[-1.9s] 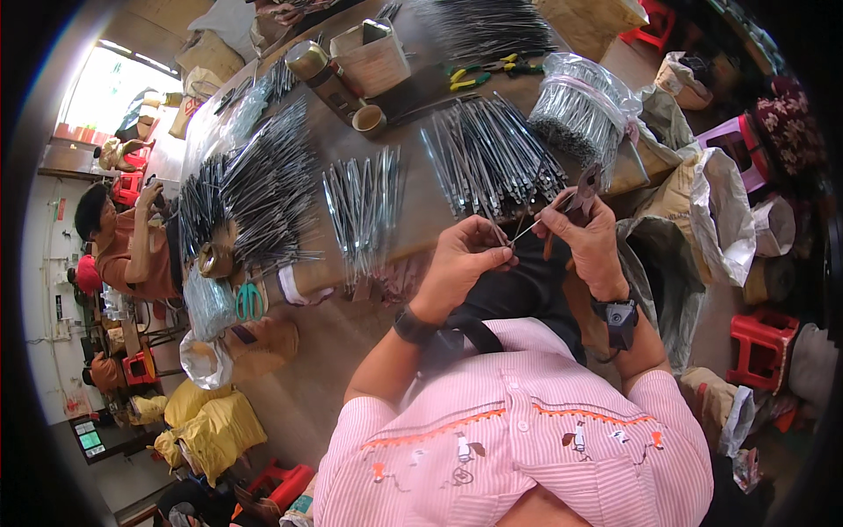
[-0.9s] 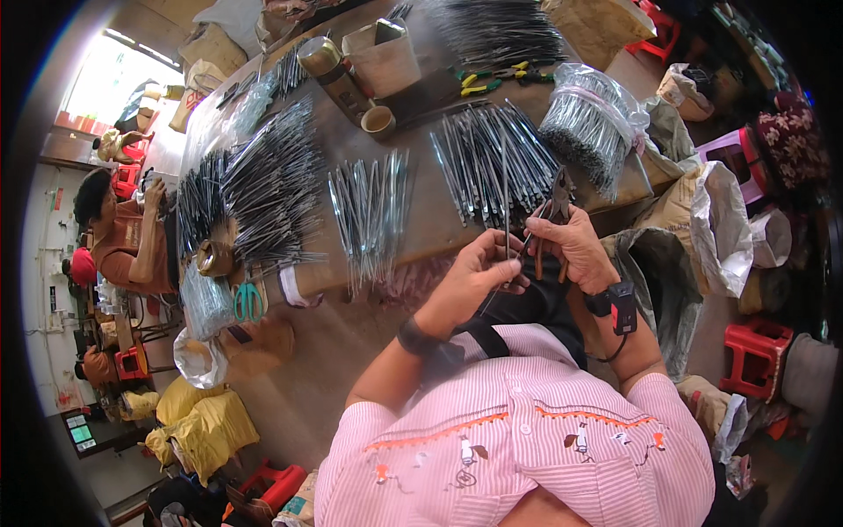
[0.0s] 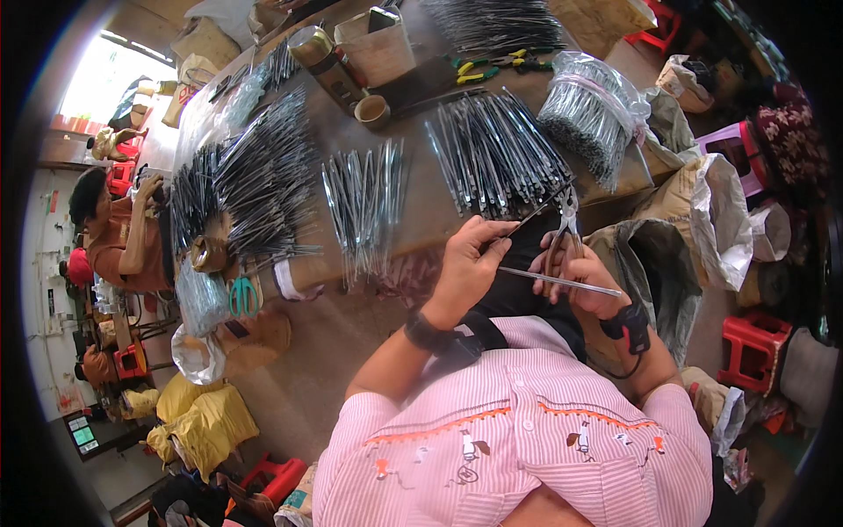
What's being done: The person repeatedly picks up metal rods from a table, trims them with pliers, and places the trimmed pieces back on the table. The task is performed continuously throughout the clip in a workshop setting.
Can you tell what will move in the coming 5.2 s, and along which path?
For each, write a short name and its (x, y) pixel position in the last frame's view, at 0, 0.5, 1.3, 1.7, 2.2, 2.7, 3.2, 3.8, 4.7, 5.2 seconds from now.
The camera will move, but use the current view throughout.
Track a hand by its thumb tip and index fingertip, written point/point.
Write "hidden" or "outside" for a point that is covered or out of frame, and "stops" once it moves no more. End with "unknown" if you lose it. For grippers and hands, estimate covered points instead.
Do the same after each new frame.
brown-handled pliers: (566, 224) (541, 238) (519, 230) (524, 224) (524, 228) (600, 225) (633, 200) (638, 170) (626, 163) (621, 190)
hinged metal rib: (514, 250) (508, 247) (481, 219) (354, 216) hidden hidden hidden hidden hidden hidden
thin silver wire rod: (535, 213) (527, 211) (519, 183) hidden hidden hidden hidden hidden hidden hidden
hinged metal rib: hidden hidden hidden hidden hidden (429, 154) (442, 199) (436, 205) (446, 208) (504, 221)
left hand: (505, 243)/(513, 226) (500, 239)/(507, 223) (463, 242)/(459, 230) (361, 224)/(354, 221) (453, 190)/(437, 189) (444, 197)/(445, 192) (441, 237)/(436, 225) (440, 241)/(436, 231) (470, 256)/(465, 246) (502, 246)/(504, 234)
right hand: (567, 272)/(544, 243) (560, 269)/(541, 224) (534, 255)/(522, 235) (536, 257)/(519, 236) (535, 261)/(516, 240) (595, 251)/(586, 236) (622, 204)/(620, 192) (617, 173)/(618, 171) (626, 156)/(622, 157) (599, 192)/(597, 188)

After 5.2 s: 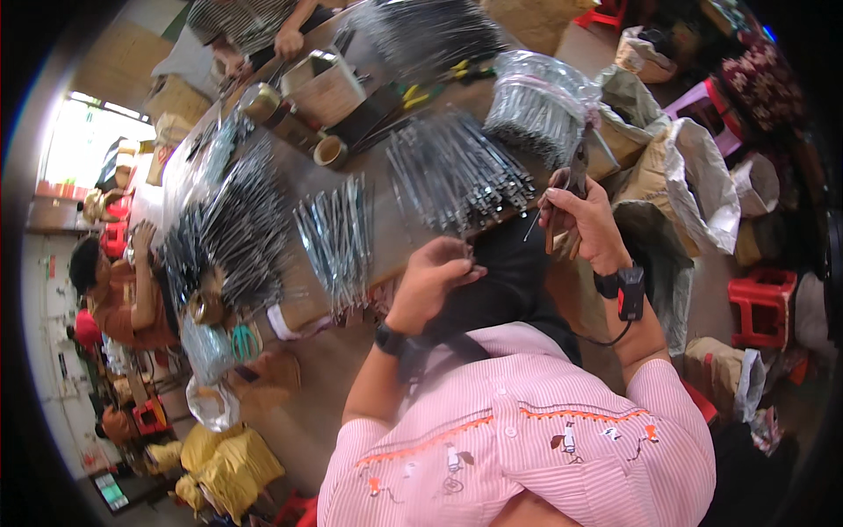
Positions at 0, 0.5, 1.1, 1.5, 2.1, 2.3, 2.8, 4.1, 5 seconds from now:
brown-handled pliers: (574, 182) (530, 208) (523, 213) (539, 194) (507, 218) (504, 216) (524, 230) (479, 254) (513, 232)
hinged metal rib: (464, 237) (449, 234) (449, 234) (453, 246) (464, 269) (441, 282) (480, 267) (447, 246) (327, 253)
thin silver wire rod: (533, 225) (484, 238) (481, 243) (486, 243) (481, 254) (484, 248) (495, 221) (472, 218) hidden
left hand: (465, 261)/(466, 249) (463, 258)/(459, 249) (467, 259)/(461, 249) (473, 272)/(468, 257) (455, 249)/(476, 268) (477, 264)/(471, 262) (471, 261)/(476, 246) (450, 272)/(443, 247) (335, 272)/(327, 271)
right hand: (552, 188)/(550, 185) (507, 212)/(511, 207) (496, 224)/(498, 218) (512, 198)/(513, 185) (487, 227)/(493, 219) (480, 235)/(484, 228) (531, 260)/(514, 257) (496, 275)/(497, 262) (516, 270)/(498, 248)

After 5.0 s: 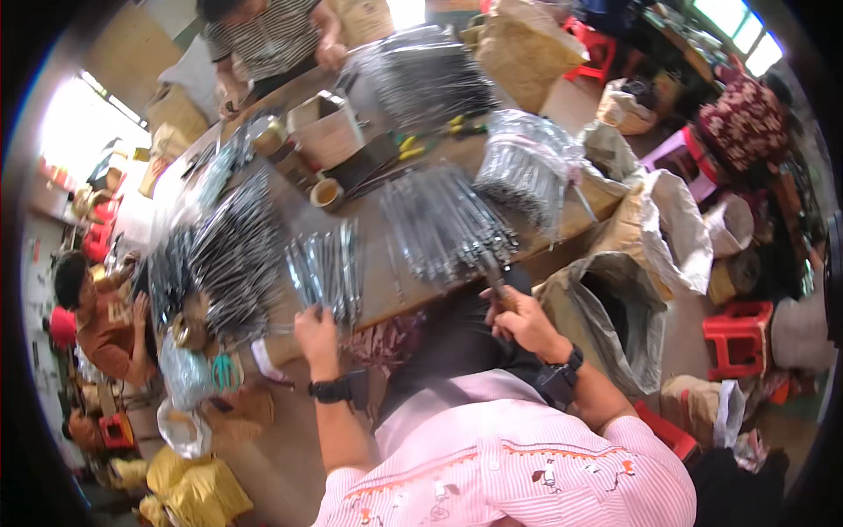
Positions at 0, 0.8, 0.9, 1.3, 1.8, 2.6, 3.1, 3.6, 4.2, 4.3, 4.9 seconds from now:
brown-handled pliers: (497, 283) (585, 253) (577, 257) (571, 212) (578, 245) (548, 242) (510, 267) (504, 257) (488, 266) (488, 268) (499, 252)
hinged metal rib: (393, 263) (388, 248) (382, 250) (402, 261) (386, 266) (422, 282) (450, 295) (451, 302) (424, 324) (427, 323) (430, 311)
thin silver wire rod: hidden hidden hidden hidden hidden (521, 275) (477, 291) (471, 308) (462, 312) (463, 302) (470, 290)
left hand: (323, 312)/(315, 310) (388, 279)/(388, 276) (382, 281)/(383, 277) (397, 285)/(396, 281) (382, 302)/(384, 296) (438, 320)/(437, 308) (464, 312)/(458, 302) (467, 334)/(465, 317) (452, 304)/(452, 308) (455, 307)/(452, 309) (460, 309)/(457, 301)
right hand: (498, 318)/(481, 298) (584, 263)/(571, 254) (572, 262)/(564, 257) (550, 223)/(554, 222) (568, 243)/(565, 244) (533, 250)/(530, 244) (483, 288)/(486, 277) (487, 276)/(483, 267) (469, 292)/(470, 282) (470, 288)/(470, 279) (477, 265)/(476, 254)

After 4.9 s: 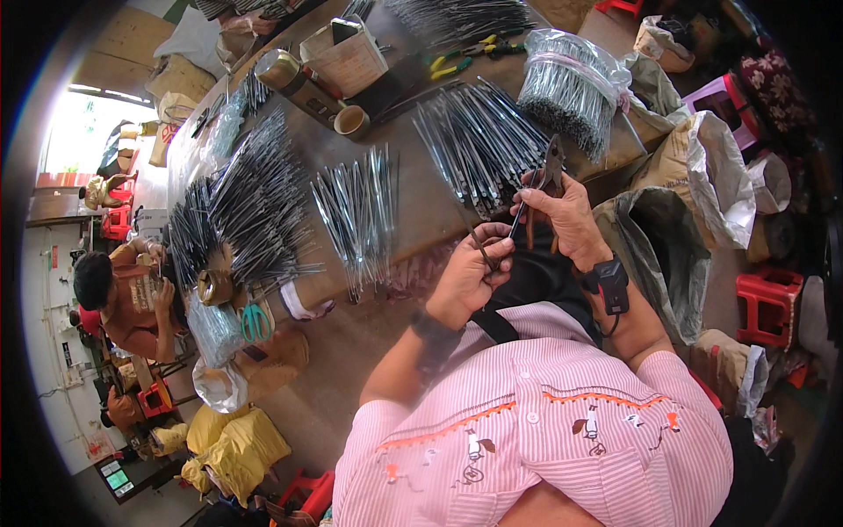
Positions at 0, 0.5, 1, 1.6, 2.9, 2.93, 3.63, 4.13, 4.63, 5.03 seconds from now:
brown-handled pliers: (549, 177) (546, 183) (557, 199) (560, 222) (527, 229) (524, 227) (558, 216) (573, 215) (604, 192) (632, 148)
hinged metal rib: (477, 241) (479, 251) (490, 242) (514, 257) (488, 223) (484, 221) (340, 220) hidden hidden hidden
thin silver wire rod: (518, 217) (520, 221) (524, 215) (536, 204) (515, 187) (513, 180) hidden hidden hidden hidden
hinged metal rib: hidden hidden hidden hidden hidden hidden hidden (434, 164) (426, 180) (417, 196)
left hand: (507, 239)/(504, 229) (509, 243)/(509, 235) (514, 245)/(516, 240) (503, 245)/(507, 229) (479, 248)/(472, 227) (473, 247)/(468, 228) (354, 233)/(340, 229) (448, 185)/(444, 186) (436, 203)/(439, 202) (423, 245)/(420, 239)
right hand: (526, 190)/(524, 178) (528, 195)/(522, 184) (553, 196)/(536, 196) (569, 259)/(542, 241) (538, 248)/(523, 226) (535, 249)/(518, 226) (562, 250)/(545, 221) (572, 246)/(554, 221) (601, 220)/(592, 209) (621, 164)/(618, 159)

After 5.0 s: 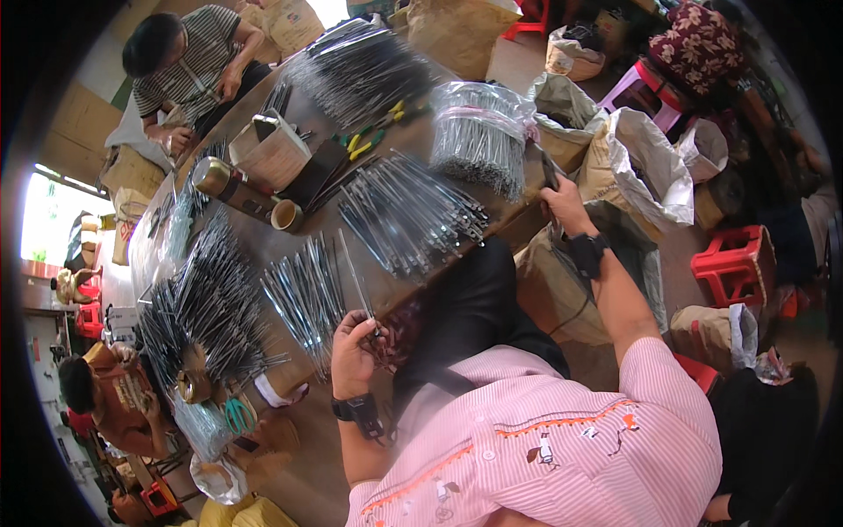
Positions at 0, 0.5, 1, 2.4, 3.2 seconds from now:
brown-handled pliers: (551, 174) (531, 153) (533, 158) (510, 211) (472, 241)
hinged metal rib: (356, 277) (373, 275) (374, 285) hidden (385, 275)
thin silver wire rod: hidden hidden hidden (501, 219) (438, 286)
left hand: (370, 321)/(367, 316) (384, 315)/(379, 308) (387, 328)/(380, 321) (414, 321)/(412, 309) (431, 303)/(424, 296)
right hand: (544, 193)/(540, 189) (539, 167)/(536, 158) (539, 177)/(539, 172) (506, 185)/(498, 192) (443, 272)/(446, 262)

